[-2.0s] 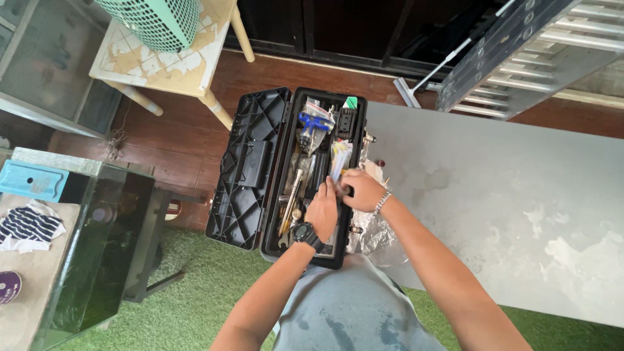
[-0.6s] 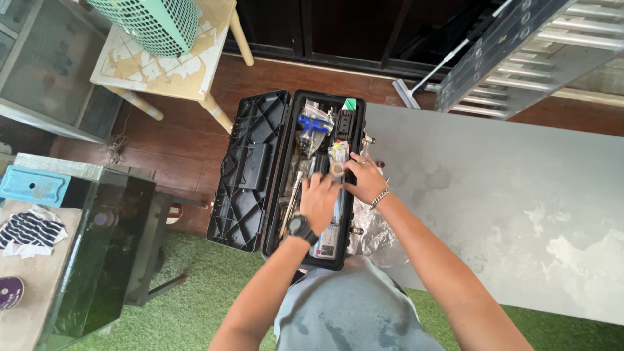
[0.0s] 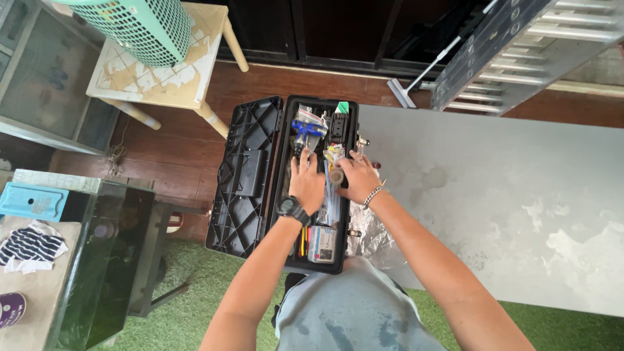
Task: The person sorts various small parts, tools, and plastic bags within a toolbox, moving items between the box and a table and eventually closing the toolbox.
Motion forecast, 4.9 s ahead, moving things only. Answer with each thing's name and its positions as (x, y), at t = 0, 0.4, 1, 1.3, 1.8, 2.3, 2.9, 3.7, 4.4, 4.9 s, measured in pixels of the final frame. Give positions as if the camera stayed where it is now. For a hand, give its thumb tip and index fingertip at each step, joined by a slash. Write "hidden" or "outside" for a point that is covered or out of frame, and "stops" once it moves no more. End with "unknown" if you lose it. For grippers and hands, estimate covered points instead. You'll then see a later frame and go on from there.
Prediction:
crumpled clear plastic bag: (374, 239) (374, 239) (374, 239) (374, 239) (374, 239) (374, 239) (374, 239) (402, 240) (390, 224) (390, 224)
left hand: (319, 182)/(317, 180) (330, 188)/(329, 169) (325, 183)/(329, 173) (327, 193)/(332, 172) (315, 179)/(311, 166) (338, 191)/(337, 186) (279, 210)/(275, 205) (310, 249)/(306, 243) (292, 228)/(290, 222) (228, 245)/(241, 241)
right hand: (338, 194)/(339, 166) (337, 204)/(333, 155) (337, 205)/(333, 152) (336, 207)/(332, 157) (338, 195)/(351, 165) (347, 201)/(357, 181) (381, 220)/(382, 216) (377, 237)/(383, 207) (363, 228)/(370, 211) (339, 200)/(353, 192)

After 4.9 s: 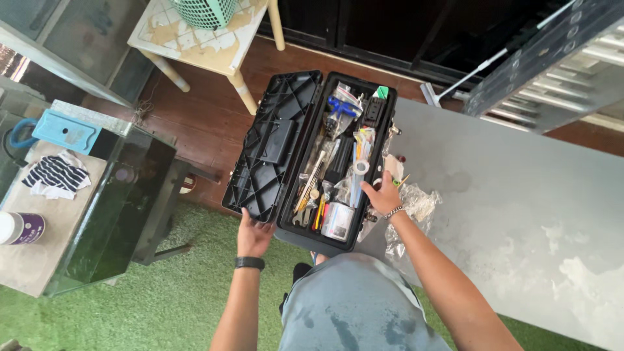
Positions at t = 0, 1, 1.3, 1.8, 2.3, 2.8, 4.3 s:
black plastic toolbox: (336, 164) (336, 161) (333, 162) (335, 168) (325, 169) (325, 166) (567, 200)
left hand: (245, 210)/(257, 209) (236, 197)/(238, 186) (251, 201)/(241, 193) (255, 209)/(253, 206) (252, 220)/(263, 214) (245, 208)/(255, 206) (480, 128)/(480, 135)
right hand: (362, 185)/(377, 180) (368, 167)/(371, 164) (365, 167)/(370, 165) (364, 175)/(368, 178) (369, 108)/(373, 103) (380, 116)/(379, 109) outside

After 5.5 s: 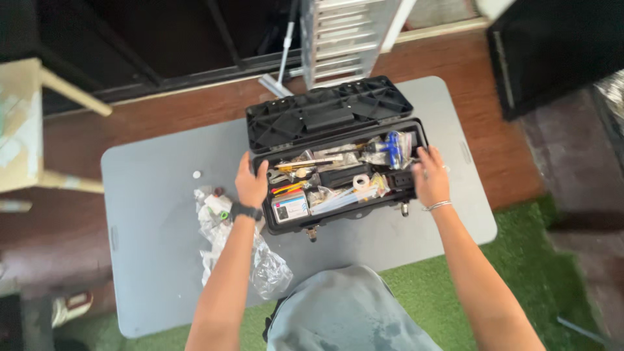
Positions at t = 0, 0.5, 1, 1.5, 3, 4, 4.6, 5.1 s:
black plastic toolbox: (339, 175) (361, 177) (361, 177) (361, 177) (361, 177) (361, 177) (361, 177) (359, 167)
black electrical outlet: (401, 180) (401, 180) (401, 180) (401, 180) (414, 170) (418, 179) stops
left hand: (264, 161)/(250, 151) (291, 197)/(299, 188) (283, 198)/(288, 190) (285, 197)/(288, 189) (405, 180)/(408, 155) (412, 183)/(413, 178) (321, 189)/(313, 165) (283, 195)/(256, 181)
right hand: (409, 169)/(418, 150) (432, 173)/(435, 162) (413, 176)/(420, 175) (420, 174)/(419, 169) (411, 185)/(411, 182) (422, 186)/(418, 177) (426, 157)/(453, 135) (429, 152)/(433, 139)

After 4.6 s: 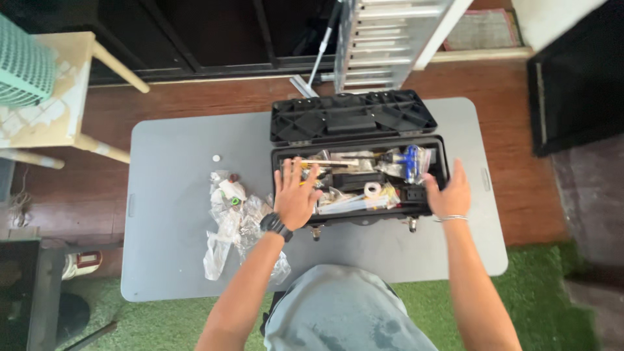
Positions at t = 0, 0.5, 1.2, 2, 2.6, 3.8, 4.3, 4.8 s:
black plastic toolbox: (359, 178) (351, 173) (341, 183) (342, 184) (341, 186) (340, 179) (344, 175) (339, 171)
left hand: (316, 191)/(311, 167) (279, 192)/(258, 174) (270, 194)/(251, 180) (238, 178)/(233, 174) (251, 167)/(251, 164) (250, 159)/(250, 157) (253, 153)/(254, 151) (251, 148)/(251, 147)
right hand: (427, 177)/(458, 160) (432, 173)/(439, 161) (414, 174)/(430, 164) (432, 136)/(442, 131) (419, 130)/(420, 130) (420, 126)/(420, 124) (421, 122)/(420, 121) (418, 117)/(416, 117)

